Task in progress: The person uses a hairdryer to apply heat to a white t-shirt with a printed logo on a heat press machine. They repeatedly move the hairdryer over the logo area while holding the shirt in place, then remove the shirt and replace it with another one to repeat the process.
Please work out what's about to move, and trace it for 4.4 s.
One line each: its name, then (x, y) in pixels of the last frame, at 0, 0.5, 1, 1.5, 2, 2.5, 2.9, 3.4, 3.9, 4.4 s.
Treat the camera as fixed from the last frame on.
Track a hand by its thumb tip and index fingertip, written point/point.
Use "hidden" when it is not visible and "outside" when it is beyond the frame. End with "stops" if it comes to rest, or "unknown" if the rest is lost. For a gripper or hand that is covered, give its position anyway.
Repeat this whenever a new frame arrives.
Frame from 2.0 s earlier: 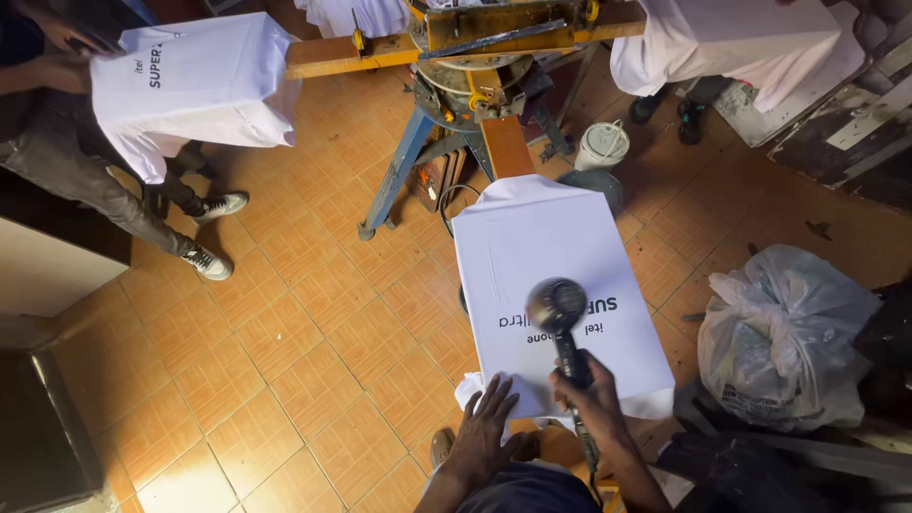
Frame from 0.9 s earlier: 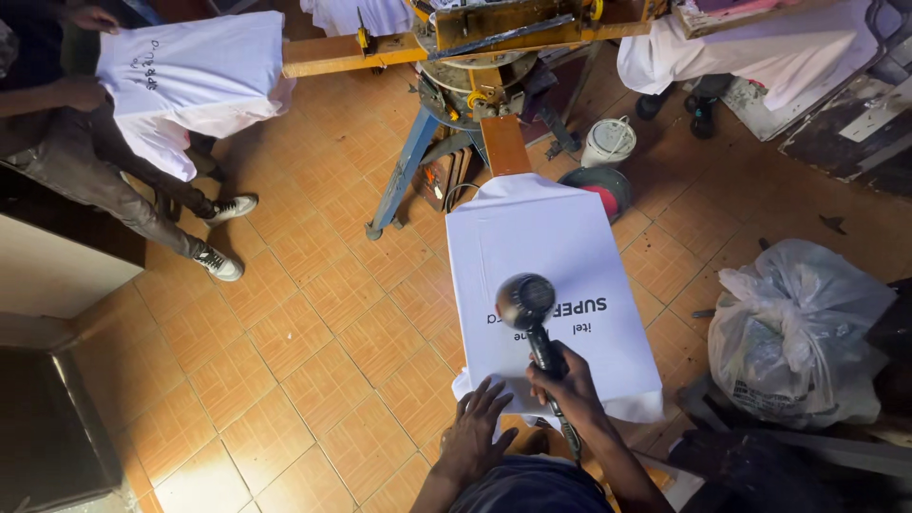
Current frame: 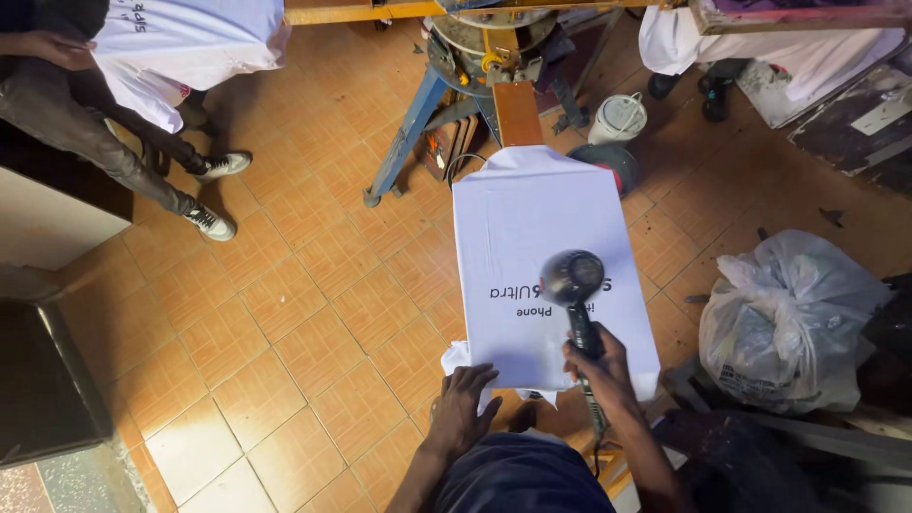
black hairdryer: (573, 289) (557, 285) (618, 280) (518, 293) (612, 303) (520, 316) (610, 309) (566, 287) (514, 288) (599, 292)
left hand: (500, 399)/(498, 372) (499, 404)/(498, 377) (505, 395)/(506, 368) (509, 397)/(508, 369) (502, 395)/(500, 369) (499, 402)/(497, 374) (492, 390)/(490, 366) (478, 398)/(483, 373) (466, 392)/(487, 370) (486, 390)/(485, 360)
right hand: (562, 349)/(570, 338) (550, 343)/(556, 333) (600, 335)/(607, 326) (515, 355)/(521, 340) (597, 359)/(607, 353) (521, 380)/(524, 369) (594, 368)/(604, 360) (553, 346)/(562, 335) (511, 351)/(516, 337) (583, 349)/(594, 343)

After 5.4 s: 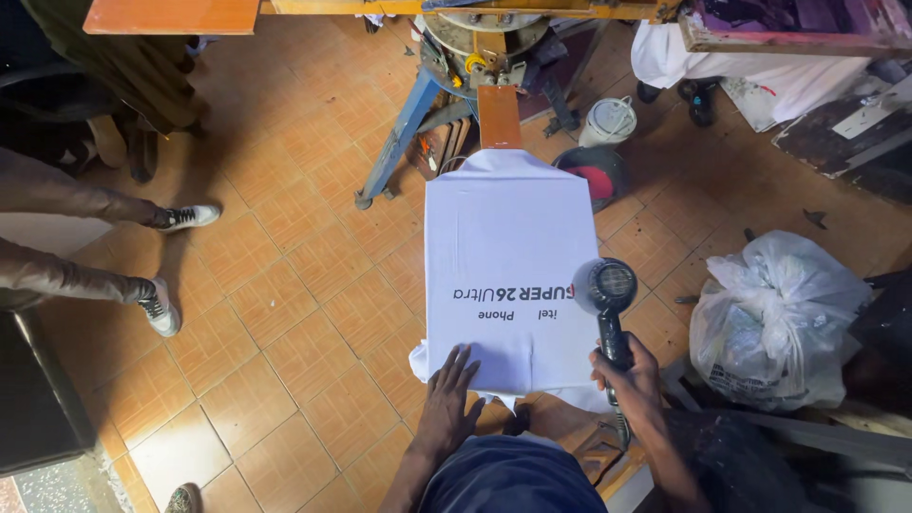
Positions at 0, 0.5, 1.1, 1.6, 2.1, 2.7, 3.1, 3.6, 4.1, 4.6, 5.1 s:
black hairdryer: (606, 298) (502, 324) (611, 309) (510, 307) (608, 292) (477, 291) (605, 285) (500, 308) (562, 315) (501, 323) (561, 316)
white printed t-shirt: (513, 274) (513, 274) (513, 274) (513, 274) (513, 274) (513, 274) (513, 274) (513, 274) (513, 274) (517, 271) (464, 273)
yellow and blue rotary printing carousel: (484, 29) (484, 29) (484, 29) (484, 29) (484, 29) (484, 29) (484, 29) (484, 29) (484, 29) (561, 31) (539, 33)
left hand: (484, 400)/(478, 361) (468, 393)/(451, 349) (483, 400)/(476, 367) (479, 405)/(479, 380) (479, 399)/(480, 376) (473, 406)/(472, 379) (482, 403)/(485, 375) (478, 405)/(481, 377) (479, 396)/(482, 372) (490, 399)/(493, 376) (490, 402)/(493, 382)
right hand: (591, 354)/(601, 350) (506, 387)/(511, 376) (590, 366)/(600, 361) (509, 370)/(516, 359) (590, 346)/(599, 342) (481, 351)/(489, 341) (589, 340)/(599, 335) (499, 370)/(508, 359) (554, 375)/(566, 372) (508, 386)/(518, 380) (555, 377)/(567, 376)

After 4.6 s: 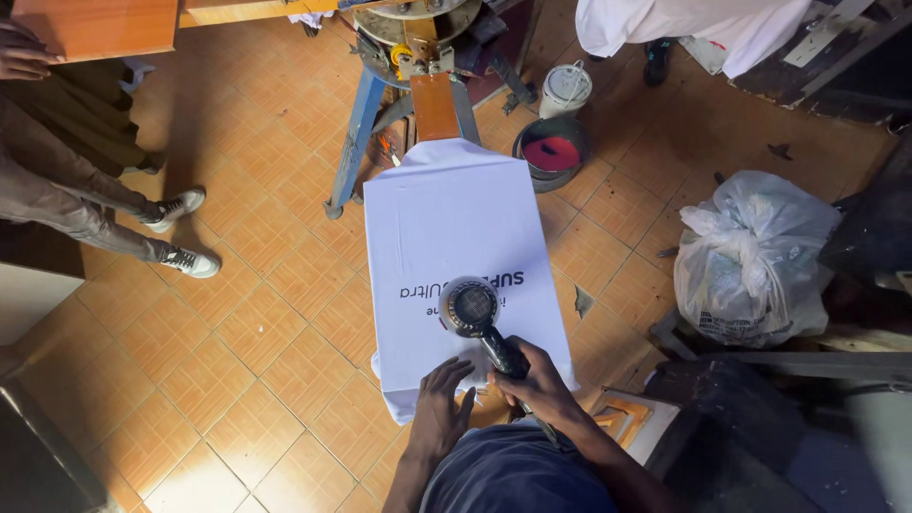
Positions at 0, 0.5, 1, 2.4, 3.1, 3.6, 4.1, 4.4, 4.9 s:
black hairdryer: (472, 315) (530, 297) (515, 309) (644, 250) (562, 271) (598, 247) (557, 263) (507, 277) (540, 271)
white printed t-shirt: (459, 268) (410, 278) (280, 250) (61, 87) stops
white printed t-shirt: (695, 21) (695, 21) (711, 89) (586, 219) (507, 246) (487, 248) (465, 256) stops
yellow and blue rotary printing carousel: (419, 21) (411, 24) (426, 36) hidden (404, 60) (399, 37) (393, 50) stops
left hand: (475, 391)/(475, 368) (475, 395)/(476, 373) (480, 398)/(481, 377) (552, 389)/(543, 358) (481, 397)/(474, 349) (480, 386)/(467, 345) (472, 381)/(459, 342) (469, 384)/(459, 351) (466, 378)/(462, 354)
right hand: (488, 377)/(496, 369) (534, 359)/(544, 357) (520, 370)/(531, 368) (633, 306)/(645, 304) (550, 331)/(558, 319) (582, 302)/(590, 297) (550, 323)/(557, 315) (508, 340)/(514, 327) (536, 332)/(541, 320)

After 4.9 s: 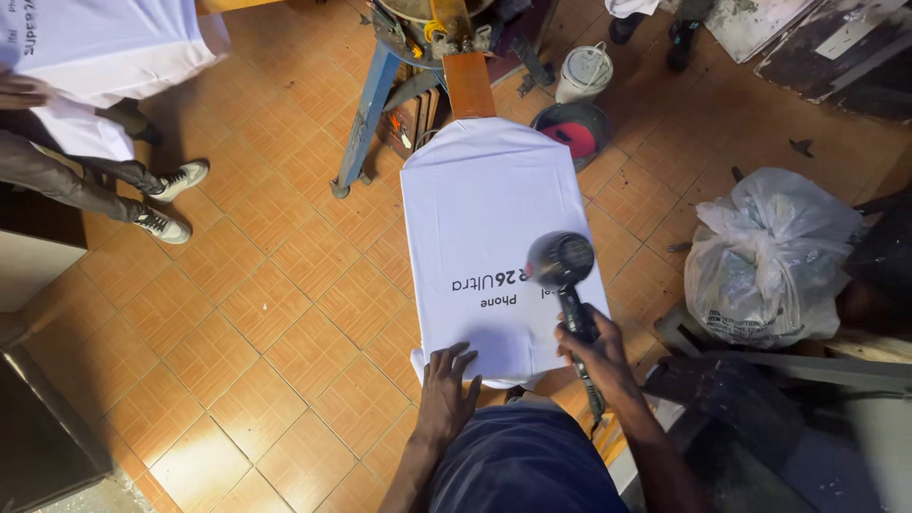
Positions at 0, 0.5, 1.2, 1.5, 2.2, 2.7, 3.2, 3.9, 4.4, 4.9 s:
black hairdryer: (561, 271) (547, 271) (496, 281) (506, 286) (553, 296) (504, 308) (543, 300) (469, 288) (534, 272) (530, 275)
right hand: (555, 334)/(560, 321) (544, 332)/(550, 320) (499, 344)/(507, 331) (508, 349)/(516, 337) (552, 359)/(557, 347) (512, 373)/(517, 360) (544, 366)/(549, 351) (475, 349)/(482, 337) (533, 335)/(540, 322) (529, 339)/(536, 325)

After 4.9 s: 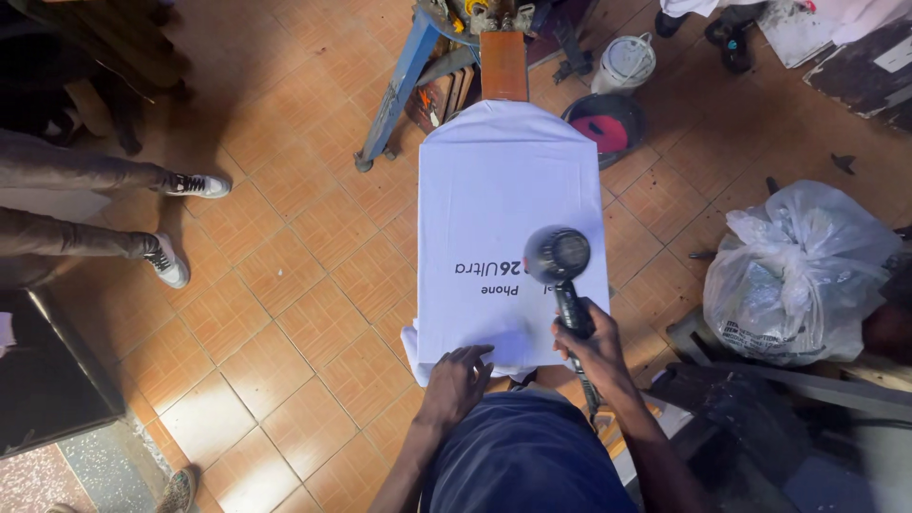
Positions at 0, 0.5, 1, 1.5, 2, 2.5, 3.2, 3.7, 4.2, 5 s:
black hairdryer: (559, 265) (501, 273) (617, 268) (502, 293) (554, 285) (563, 271) (568, 267) (539, 272) (532, 276) (508, 284)
yellow and blue rotary printing carousel: (484, 9) (484, 9) (484, 9) (484, 9) (484, 9) (484, 9) (484, 9) (484, 9) (484, 9) outside
left hand: (491, 365)/(494, 347) (478, 367)/(483, 348) (493, 362)/(495, 345) (488, 368)/(491, 353) (493, 365)/(498, 348) (498, 367)/(499, 351) (494, 370)/(499, 352) (498, 366)/(505, 350) (496, 370)/(504, 353) (518, 380)/(522, 365)
right hand: (550, 329)/(559, 317) (507, 339)/(513, 323) (598, 328)/(606, 319) (510, 358)/(519, 345) (554, 352)/(560, 338) (555, 333)/(563, 322) (564, 330)/(576, 322) (536, 339)/(546, 323) (534, 343)/(542, 328) (512, 348)/(526, 345)

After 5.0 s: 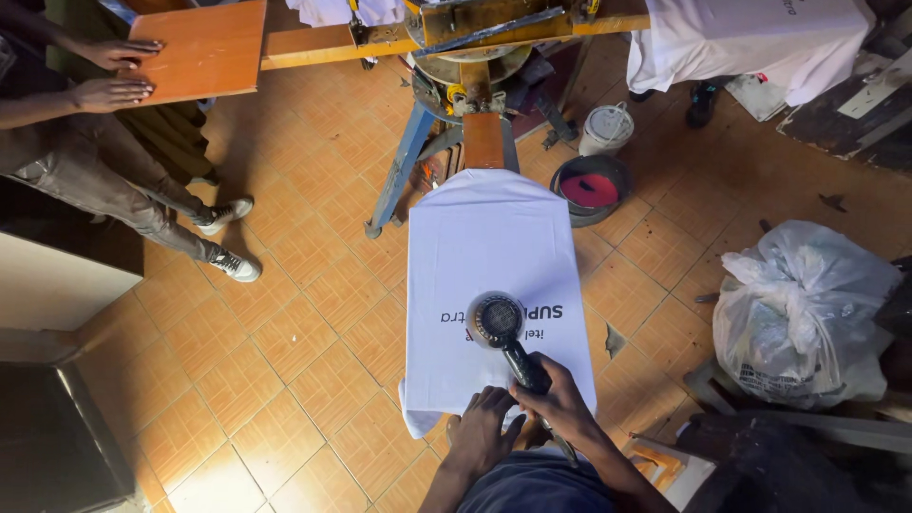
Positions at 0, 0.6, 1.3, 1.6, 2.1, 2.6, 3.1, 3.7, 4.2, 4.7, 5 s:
black hairdryer: (499, 328) (583, 321) (548, 334) (572, 326) (621, 317) (586, 330) (576, 331) (547, 336) (612, 315) (586, 303) (525, 310)
white printed t-shirt: (494, 295) (433, 292) (297, 237) (267, 201) (246, 135) stops
white printed t-shirt: (752, 34) (758, 54) (752, 149) (724, 191) (647, 248) (568, 276) (533, 284) (516, 288) stops
yellow and blue rotary printing carousel: (473, 54) (467, 54) (484, 65) (485, 68) (483, 88) (478, 105) (474, 101) (466, 103) stops
left hand: (518, 424)/(521, 409) (510, 412)/(514, 399) (512, 404)/(494, 354) (519, 411)/(506, 365) (530, 411)/(525, 373) (540, 419)/(532, 371) (512, 417)/(501, 368) (502, 417)/(489, 371) (500, 418)/(489, 373) (502, 419)/(492, 375) (504, 420)/(494, 382)
right hand: (506, 388)/(520, 386) (577, 378)/(584, 381) (550, 397)/(560, 393) (568, 388)/(580, 387) (608, 375)/(614, 369) (577, 390)/(582, 378) (574, 394)/(577, 382) (549, 399)/(551, 385) (596, 376)/(602, 365) (577, 365)/(582, 352) (526, 371)/(529, 356)

